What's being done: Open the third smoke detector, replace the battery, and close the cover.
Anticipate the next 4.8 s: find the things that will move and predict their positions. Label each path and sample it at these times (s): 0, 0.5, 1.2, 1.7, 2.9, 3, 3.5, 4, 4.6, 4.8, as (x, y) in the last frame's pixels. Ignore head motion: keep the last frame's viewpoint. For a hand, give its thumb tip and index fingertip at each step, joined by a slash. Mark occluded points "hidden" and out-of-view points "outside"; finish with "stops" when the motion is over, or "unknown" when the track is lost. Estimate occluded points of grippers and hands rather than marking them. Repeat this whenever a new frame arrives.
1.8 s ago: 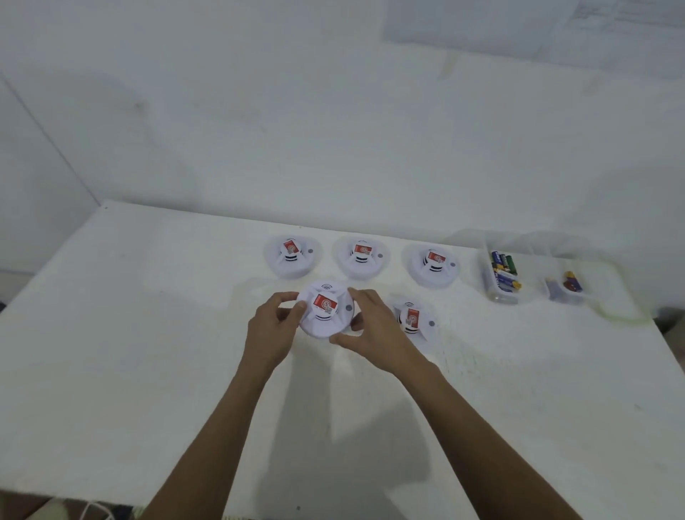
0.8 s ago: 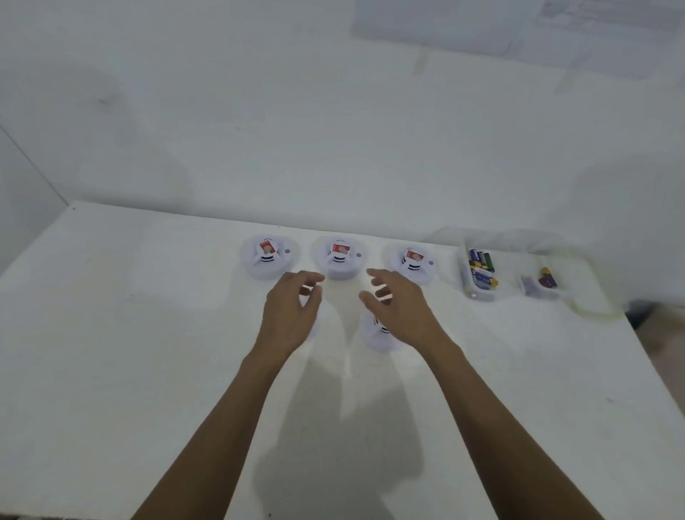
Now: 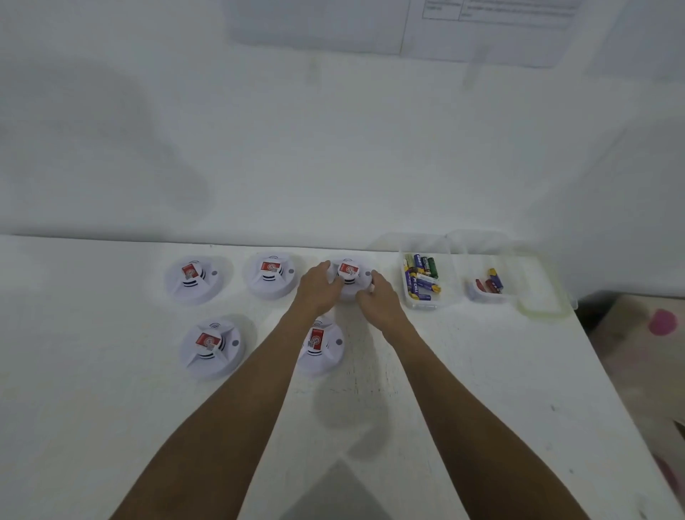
white round smoke detector: (349, 277) (353, 278) (343, 361) (330, 376) (316, 365) (312, 366) (298, 356) (299, 356) (304, 357) (305, 357)
white plastic cover plate: hidden hidden (350, 364) (337, 381) (338, 368) (348, 369) (388, 407) (384, 410) (387, 415) (388, 416)
blue and yellow AA battery: hidden hidden hidden hidden (310, 382) (317, 381) (301, 370) (303, 369) (306, 371) (297, 382)
blue and yellow AA battery: hidden hidden hidden hidden (312, 398) (318, 396) (303, 384) (304, 384) (305, 387) (299, 389)
left hand: (340, 277)/(329, 267) (348, 261)/(334, 256) (304, 331)/(351, 311) (295, 347)/(347, 338) (279, 347)/(317, 335) (272, 347)/(314, 330) (273, 341)/(312, 314) (273, 340)/(312, 314) (264, 337)/(306, 321) (269, 336)/(315, 322)
right hand: (361, 296)/(361, 276) (387, 292)/(380, 271) (331, 397)/(365, 339) (292, 407)/(348, 337) (306, 391)/(351, 316) (331, 385)/(356, 322) (390, 396)/(384, 401) (391, 401)/(403, 391) (317, 387)/(326, 367) (304, 389)/(296, 377)

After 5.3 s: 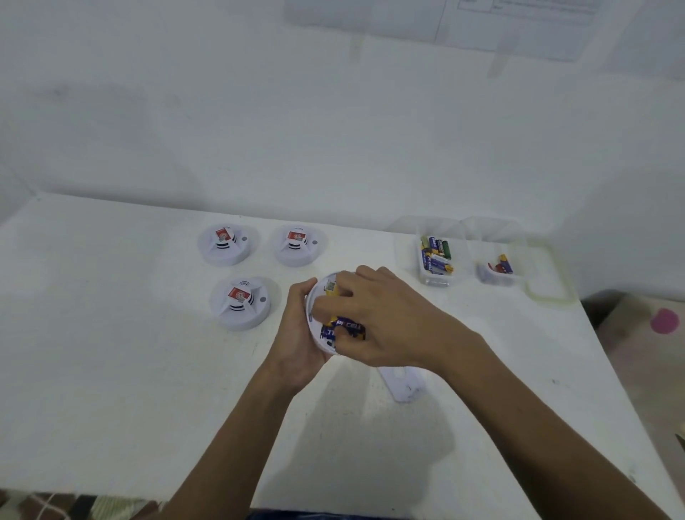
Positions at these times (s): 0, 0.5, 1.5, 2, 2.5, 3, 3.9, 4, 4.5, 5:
white round smoke detector: (337, 313) (330, 302) (326, 291) (331, 290) (373, 296) (441, 290) (463, 280) (459, 279) (444, 276) (446, 277)
blue and yellow AA battery: (345, 325) (346, 299) (375, 313) (378, 316) (462, 293) (519, 247) hidden hidden hidden hidden
blue and yellow AA battery: (330, 336) (330, 322) (329, 314) (343, 310) (434, 290) hidden hidden hidden hidden hidden
left hand: (313, 282)/(350, 287) (301, 277)/(336, 278) (304, 266)/(325, 247) (301, 263)/(325, 249) (356, 264)/(370, 254) (419, 260)/(432, 253) (435, 257)/(465, 247) (433, 257)/(461, 247) (437, 251)/(434, 245) (440, 252)/(437, 247)
right hand: (338, 328)/(325, 321) (341, 307)/(341, 291) (337, 301)/(348, 297) (336, 298)/(362, 301) (431, 287)/(443, 275) (520, 255)/(519, 244) (496, 228)/(494, 228) (485, 222)/(480, 219) (449, 245)/(454, 244) (444, 244)/(446, 238)

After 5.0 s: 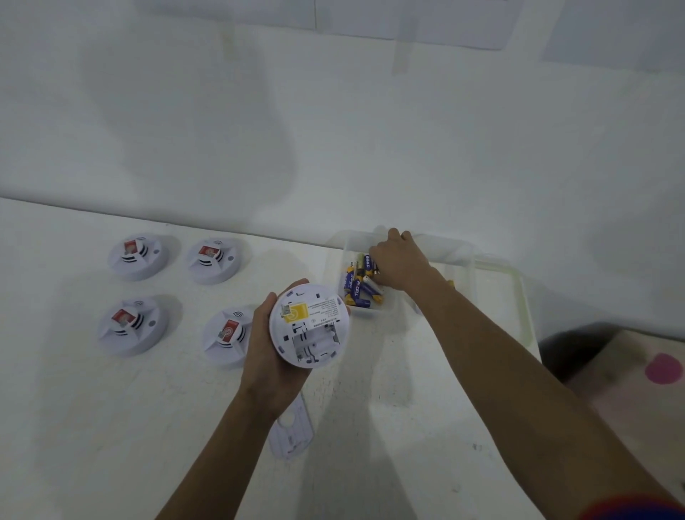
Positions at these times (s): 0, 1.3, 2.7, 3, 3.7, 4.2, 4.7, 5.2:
white round smoke detector: (309, 325) (301, 328) (211, 330) (163, 330) (173, 326) (169, 327) (156, 327) (155, 325)
blue and yellow AA battery: hidden hidden (208, 319) (134, 341) (109, 355) (120, 349) (113, 351) (121, 342)
black AA battery: hidden (359, 264) (242, 326) (166, 358) (132, 374) (141, 365) (141, 360) (152, 350)
left hand: (288, 299)/(318, 283) (274, 302)/(304, 285) (187, 301)/(217, 295) (142, 297)/(175, 299) (128, 297)/(185, 288) (126, 297)/(177, 285) (108, 298)/(165, 282) (107, 298)/(166, 279)
right hand: (377, 267)/(382, 259) (353, 274)/(350, 259) (206, 320)/(221, 307) (128, 346)/(149, 332) (99, 358)/(97, 348) (97, 363)/(122, 350) (87, 357)/(117, 339) (104, 348)/(130, 342)

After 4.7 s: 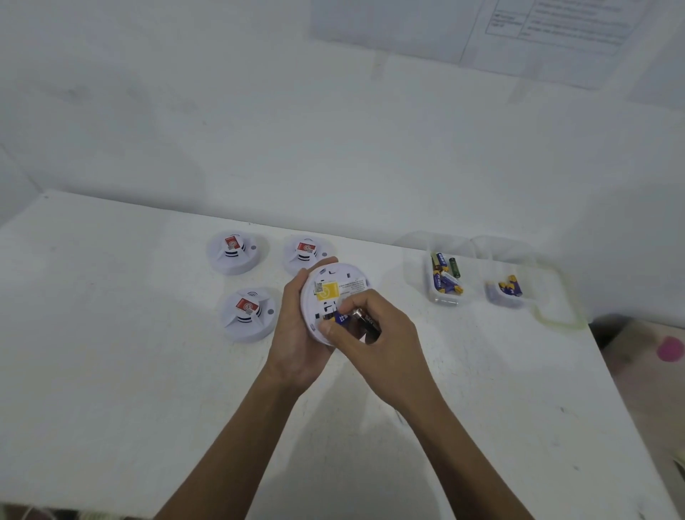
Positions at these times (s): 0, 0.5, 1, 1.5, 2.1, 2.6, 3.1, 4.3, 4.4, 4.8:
white round smoke detector: (338, 303) (337, 302) (330, 296) (329, 292) (334, 293) (329, 287) (330, 302) (336, 313) (338, 314) (346, 314)
white plastic cover plate: (410, 402) (410, 402) (410, 402) (410, 402) (410, 402) (410, 402) (410, 402) (413, 328) (394, 305) (340, 331)
blue and yellow AA battery: (340, 317) (339, 311) (336, 307) (334, 302) (340, 304) (334, 297) (334, 312) (340, 323) stops
black AA battery: (367, 324) (368, 316) (374, 303) (359, 307) (346, 315) (337, 309) (337, 324) (343, 335) (346, 336) hidden
left hand: (304, 277)/(336, 265) (304, 276)/(336, 263) (299, 273)/(336, 265) (297, 269)/(333, 258) (303, 269)/(337, 258) (300, 260)/(335, 253) (308, 272)/(336, 266) (319, 281)/(341, 273) (319, 281)/(343, 276) (317, 286)/(363, 287)
right hand: (322, 322)/(338, 308) (324, 316)/(346, 311) (368, 310)/(350, 287) (354, 309)/(372, 296) (345, 316)/(361, 309) (343, 316)/(351, 301) (402, 355)/(407, 347) (422, 308)/(403, 297) (398, 306)/(391, 299) (339, 334)/(356, 308)

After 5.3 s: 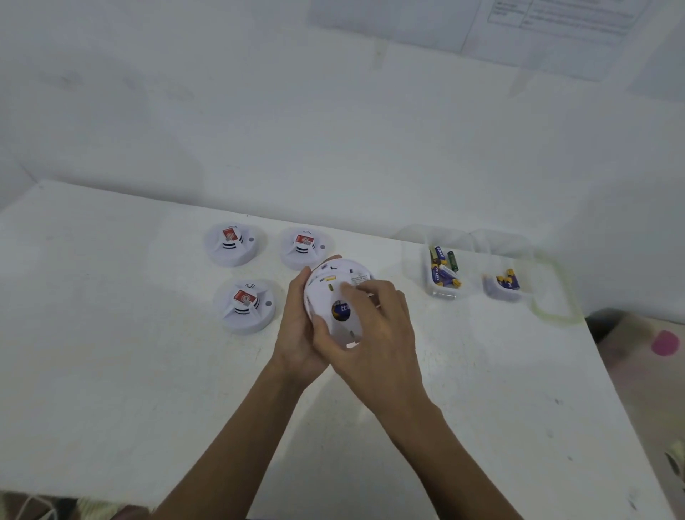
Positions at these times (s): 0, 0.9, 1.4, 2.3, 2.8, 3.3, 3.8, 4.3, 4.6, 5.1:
white round smoke detector: (340, 299) (339, 299) (341, 300) (344, 298) (342, 293) (370, 288) (369, 290) (367, 293) stops
white plastic cover plate: (340, 310) (345, 298) (345, 298) (350, 297) (356, 291) hidden hidden hidden hidden hidden
left hand: (311, 272)/(353, 270) (308, 272)/(353, 267) (310, 271)/(352, 267) (321, 271)/(352, 260) (326, 262)/(347, 255) (334, 273)/(343, 256) (334, 280)/(338, 260) (333, 283)/(339, 262) stops
right hand: (317, 313)/(339, 282) (321, 307)/(340, 275) (318, 303)/(342, 277) (321, 284)/(357, 267) (343, 295)/(356, 276) (397, 287)/(384, 274) (392, 297)/(385, 270) (396, 292)/(388, 270) (394, 294)/(387, 274) (392, 295)/(385, 275)

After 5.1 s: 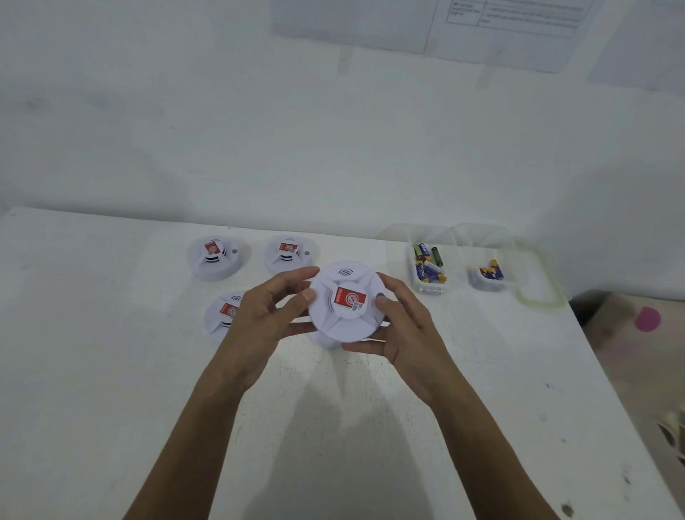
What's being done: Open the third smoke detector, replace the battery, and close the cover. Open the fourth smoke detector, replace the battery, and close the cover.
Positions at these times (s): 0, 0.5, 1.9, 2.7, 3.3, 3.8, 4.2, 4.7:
white round smoke detector: (348, 301) (347, 301) (362, 257) stops
white round smoke detector: (289, 254) (289, 254) (289, 254) (289, 254) (289, 252) (301, 244) (314, 286) (332, 328)
left hand: (312, 291)/(318, 271) (312, 292)/(318, 270) (336, 258)/(340, 249) (310, 248)/(319, 243) (279, 250)/(282, 251) (296, 231)/(284, 222) (293, 261)/(319, 251) (296, 293)/(344, 282)
right hand: (375, 296)/(367, 277) (374, 296)/(366, 276) (379, 270)/(375, 264) (360, 252)/(365, 240) (309, 259)/(311, 258) (327, 248)/(323, 233) (338, 294)/(330, 276) (311, 343)/(356, 291)

